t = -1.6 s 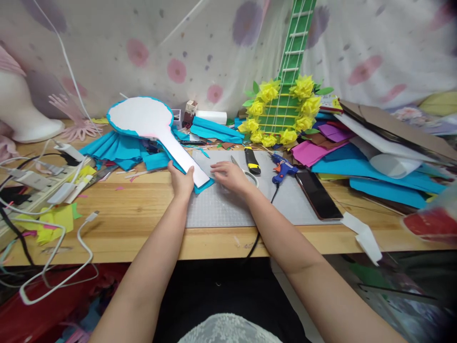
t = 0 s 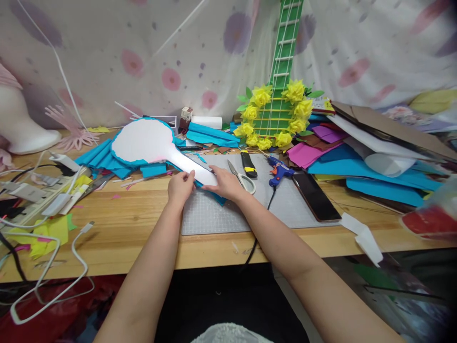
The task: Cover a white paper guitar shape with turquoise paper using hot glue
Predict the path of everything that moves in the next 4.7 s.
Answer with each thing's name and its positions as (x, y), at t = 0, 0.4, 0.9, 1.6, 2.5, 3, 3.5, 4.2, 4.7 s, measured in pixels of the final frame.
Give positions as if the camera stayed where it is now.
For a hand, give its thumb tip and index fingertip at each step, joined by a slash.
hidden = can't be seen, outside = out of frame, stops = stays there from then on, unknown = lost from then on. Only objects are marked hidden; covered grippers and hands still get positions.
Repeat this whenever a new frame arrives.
white paper guitar shape with turquoise edging: (155, 145) (153, 148) (138, 172) (127, 176) (123, 181) (151, 204) (160, 209) stops
blue hot glue gun: (280, 171) (280, 171) (280, 171) (280, 171) (280, 171) (284, 169) (261, 170) (211, 170) (203, 173)
left hand: (194, 171)/(194, 182) (183, 165)/(182, 153) (198, 183)/(198, 171) (182, 185)/(181, 162) (177, 172)/(175, 168) (197, 172)/(184, 176) (185, 171)/(184, 163) (175, 180)/(179, 167) (174, 181)/(174, 163)
right hand: (202, 186)/(207, 167) (210, 183)/(209, 165) (224, 185)/(217, 168) (224, 185)/(217, 170) (255, 166)/(254, 160) (272, 173)/(291, 162) unknown

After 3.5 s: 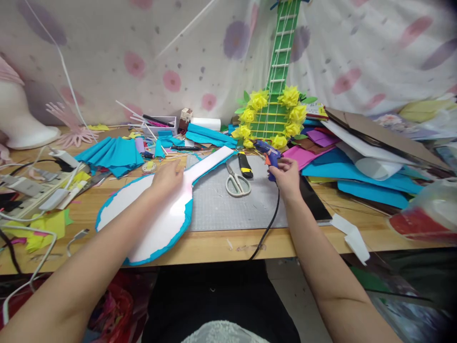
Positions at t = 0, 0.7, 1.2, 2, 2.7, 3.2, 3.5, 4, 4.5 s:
blue hot glue gun: (250, 168) (209, 167) (201, 169) (202, 170) (206, 168) (204, 169) (203, 169) (204, 169) (209, 168)
left hand: (183, 170)/(182, 162) (173, 179)/(177, 165) (172, 179)/(173, 162) (172, 181)/(173, 163) (173, 181)/(174, 163) stops

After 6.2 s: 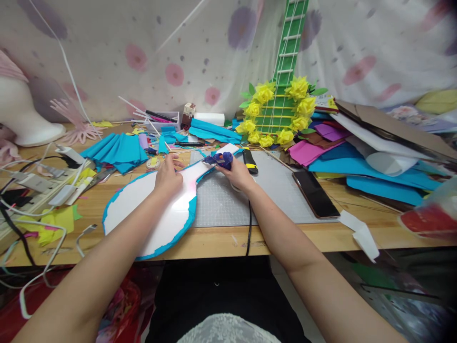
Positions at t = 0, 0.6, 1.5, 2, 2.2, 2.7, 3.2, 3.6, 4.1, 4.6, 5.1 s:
blue hot glue gun: (223, 160) (221, 159) (223, 157) (239, 150) (264, 144) (278, 158) stops
left hand: (176, 176)/(180, 158) (177, 176)/(180, 158) (177, 176)/(181, 158) (179, 175)/(183, 158) (183, 172)/(184, 158) (198, 182)/(189, 159) (197, 181)/(187, 158) (196, 180)/(190, 159) (193, 176)/(190, 160) (183, 174)/(183, 153) (198, 170)/(196, 154)
right hand: (216, 166)/(222, 157) (214, 165)/(220, 155) (215, 163)/(223, 154) (229, 153)/(232, 154) (251, 146)/(255, 148) (271, 162)/(282, 158) (210, 166)/(198, 153) (199, 169)/(189, 159) (200, 171)/(191, 160) (197, 174)/(185, 163) (218, 168)/(210, 153)

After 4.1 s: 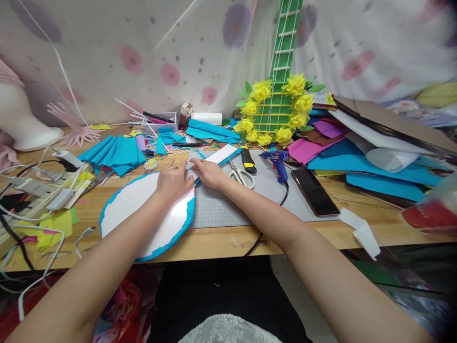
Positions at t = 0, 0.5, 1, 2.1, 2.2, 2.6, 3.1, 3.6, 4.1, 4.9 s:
white paper guitar shape with turquoise edging: (160, 207) (159, 207) (157, 206) (155, 205) (156, 206) (155, 206) (154, 206) (154, 207) (137, 195) (136, 193)
blue hot glue gun: (278, 159) (278, 159) (278, 159) (278, 159) (278, 159) (278, 159) (278, 159) (278, 159) (278, 162) (224, 154)
left hand: (190, 177)/(187, 161) (180, 176)/(180, 155) (195, 171)/(193, 155) (203, 175)/(200, 155) (206, 175)/(199, 149) (207, 172)/(201, 149) (206, 173)/(210, 152) (206, 176)/(199, 153) (197, 176)/(196, 158) (200, 173)/(189, 154)
right hand: (198, 171)/(188, 161) (194, 175)/(182, 164) (216, 168)/(207, 153) (221, 167)/(220, 155) (221, 167)/(219, 155) (221, 168)/(219, 155) (221, 168)/(219, 155) (235, 153)/(232, 140) (278, 155)/(286, 150) (216, 158)/(221, 164)

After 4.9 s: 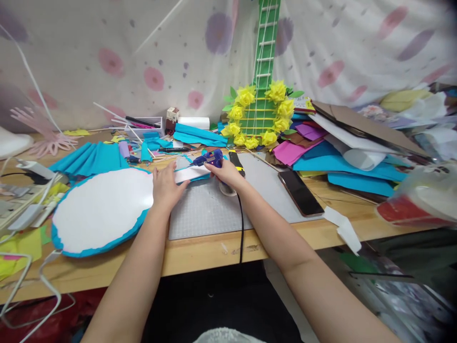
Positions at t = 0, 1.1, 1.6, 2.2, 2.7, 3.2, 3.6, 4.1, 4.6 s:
blue hot glue gun: (212, 159) (208, 160) (211, 160) (218, 159) (223, 158) (226, 157) (227, 157) (238, 152) (227, 159)
right hand: (205, 164)/(210, 169) (201, 167)/(205, 168) (204, 166)/(208, 166) (210, 164)/(216, 165) (215, 163)/(221, 162) (218, 162)/(223, 162) (218, 163)/(225, 161) (228, 156)/(229, 162) (219, 164)/(224, 162)

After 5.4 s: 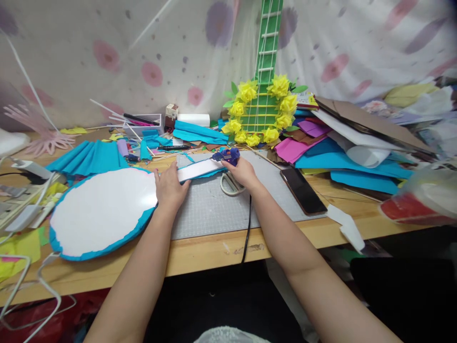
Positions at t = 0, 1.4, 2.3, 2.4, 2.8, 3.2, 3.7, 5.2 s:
white paper guitar shape with turquoise edging: (119, 206) (107, 205) (110, 205) stops
blue hot glue gun: (229, 155) (266, 152) (264, 157) stops
right hand: (222, 161)/(228, 159) (256, 155)/(260, 157) (198, 184)/(185, 149) (198, 183)/(186, 149) (198, 177)/(189, 150) (193, 178)/(179, 150) (193, 178)/(182, 154) (197, 177)/(191, 143)

